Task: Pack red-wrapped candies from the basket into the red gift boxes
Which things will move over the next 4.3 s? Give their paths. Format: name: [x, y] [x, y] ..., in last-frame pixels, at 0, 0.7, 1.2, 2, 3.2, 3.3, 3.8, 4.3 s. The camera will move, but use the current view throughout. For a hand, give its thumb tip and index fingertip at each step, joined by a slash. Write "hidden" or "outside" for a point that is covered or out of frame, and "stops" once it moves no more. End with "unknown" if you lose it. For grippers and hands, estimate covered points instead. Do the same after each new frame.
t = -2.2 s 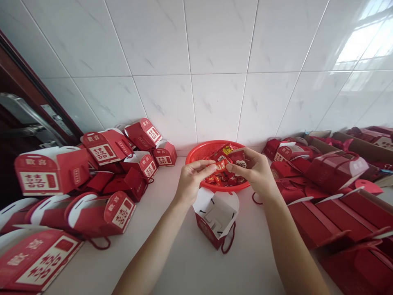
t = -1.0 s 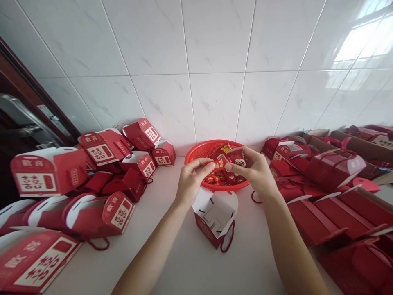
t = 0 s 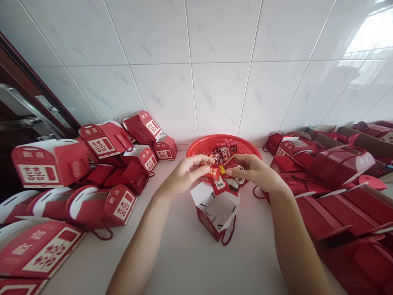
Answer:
small orange-red wrapped candy: [214, 172] [220, 209] [216, 203] hidden [209, 212] stops
red snack packet with black and white label: [219, 183] [220, 222] stops
red snack packet with yellow print: [223, 170] [225, 167] [225, 167] [229, 163] [224, 154] [223, 156] [229, 178] [227, 179]
left hand: [213, 169]/[217, 166] [213, 216]/[224, 228] [207, 205]/[217, 215] [207, 212]/[209, 216] [223, 162]/[222, 158] [226, 168]/[224, 159] [228, 175]/[229, 164] [228, 173]/[226, 172]
right hand: [225, 172]/[234, 173] [226, 167]/[238, 170] [227, 166]/[237, 170] [230, 165]/[234, 167] [230, 162]/[231, 161] [230, 161]/[230, 160] [227, 167]/[232, 168] [227, 169]/[227, 164]

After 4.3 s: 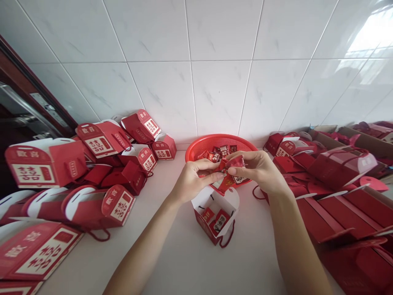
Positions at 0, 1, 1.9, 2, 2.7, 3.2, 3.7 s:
red snack packet with yellow print: [226, 180] [221, 185] [217, 179] [216, 177] [192, 168] [195, 171] [202, 172]
dark red snack packet with white emblem: [237, 169] [237, 169] [234, 166] [234, 166] [212, 211] stops
left hand: [227, 175]/[225, 173] [223, 172]/[224, 171] [216, 164]/[216, 168] [214, 162]/[214, 166] [188, 154]/[190, 149] [193, 157]/[194, 151] [198, 159]/[198, 152]
right hand: [227, 171]/[226, 165] [227, 170]/[228, 166] [224, 164]/[228, 164] [225, 162]/[228, 165] [215, 197]/[214, 203] [217, 200]/[215, 208] [216, 202]/[217, 209]

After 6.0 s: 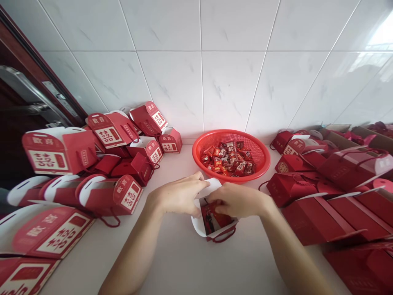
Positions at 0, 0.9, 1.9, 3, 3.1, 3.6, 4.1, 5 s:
small red gift box with cord handles: [214, 213] [217, 218] [222, 217] [218, 210] stops
left hand: [198, 216]/[206, 197] [195, 214]/[215, 196] [217, 218]/[216, 227] [208, 187]/[213, 182] [207, 192]/[214, 183] [198, 199]/[214, 191] [210, 212]/[212, 216] [207, 220]/[213, 214]
right hand: [219, 208]/[211, 213] [238, 200]/[232, 201] [236, 187]/[226, 194] [234, 207]/[228, 192] [239, 220]/[230, 194] [231, 204]/[231, 195] [229, 204]/[230, 197] [232, 204]/[228, 199]

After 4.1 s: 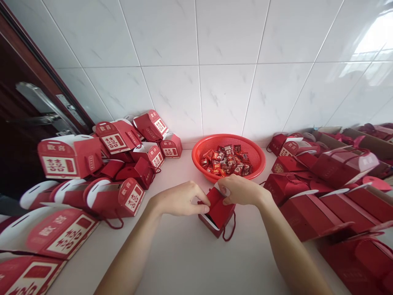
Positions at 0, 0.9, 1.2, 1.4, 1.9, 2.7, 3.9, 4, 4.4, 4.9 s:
left hand: [208, 210]/[211, 214] [206, 218]/[211, 212] [208, 210]/[213, 207] [211, 207]/[214, 202] [212, 208]/[207, 197] [213, 212]/[221, 189] stops
right hand: [227, 203]/[227, 196] [229, 203]/[226, 198] [230, 198]/[227, 194] [231, 195]/[226, 194] [227, 201]/[223, 206] [225, 204]/[219, 209] [225, 205]/[220, 210] stops

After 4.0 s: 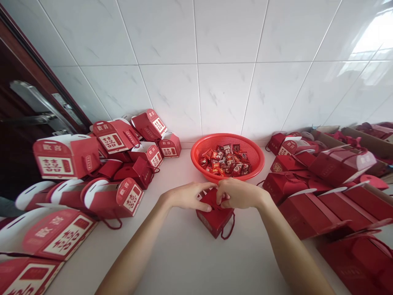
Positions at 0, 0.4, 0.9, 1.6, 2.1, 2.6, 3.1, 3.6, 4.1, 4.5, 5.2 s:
small red gift box with cord handles: [216, 211] [215, 212] [215, 212] [198, 205] [197, 205] [195, 206] [195, 206] [198, 205] [195, 201] [204, 199] [219, 199]
left hand: [211, 211]/[221, 188] [210, 212]/[221, 189] [211, 212]/[221, 190] [199, 203]/[190, 195] [197, 203]/[189, 196] [194, 205]/[188, 199] [195, 207]/[189, 197] [194, 197]/[188, 183] [186, 177]/[185, 173] [189, 172]/[196, 161] [209, 198]/[218, 168]
right hand: [224, 205]/[219, 209] [224, 206]/[220, 211] [224, 206]/[220, 212] [218, 204]/[215, 198] [214, 196]/[212, 198] [214, 198]/[211, 201] [207, 186]/[214, 195] [206, 184]/[212, 186] [208, 179]/[210, 178] [208, 178]/[209, 173] [210, 176]/[219, 175]

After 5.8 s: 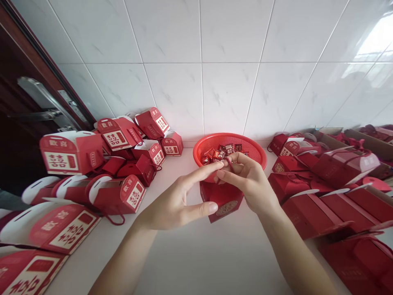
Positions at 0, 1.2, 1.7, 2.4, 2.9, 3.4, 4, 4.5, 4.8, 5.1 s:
small red gift box with cord handles: [222, 197] [214, 206] [215, 206] [217, 207] [216, 205] [216, 204] [220, 198] [218, 197] [220, 200] [223, 203]
left hand: [219, 204]/[222, 163] [207, 208]/[205, 203] [207, 211]/[208, 203] [207, 211]/[212, 204] [210, 205]/[209, 198] [214, 201]/[217, 182] [220, 204]/[221, 175] [215, 202]/[220, 178] [215, 207]/[221, 181] [218, 210]/[223, 191]
right hand: [217, 171]/[227, 167] [217, 192]/[216, 187] [219, 194]/[216, 189] [220, 194]/[216, 193] [214, 187]/[214, 184] [212, 178]/[215, 170] [225, 168]/[227, 161] [224, 171]/[226, 161] [220, 183]/[222, 177] [231, 179]/[228, 176]

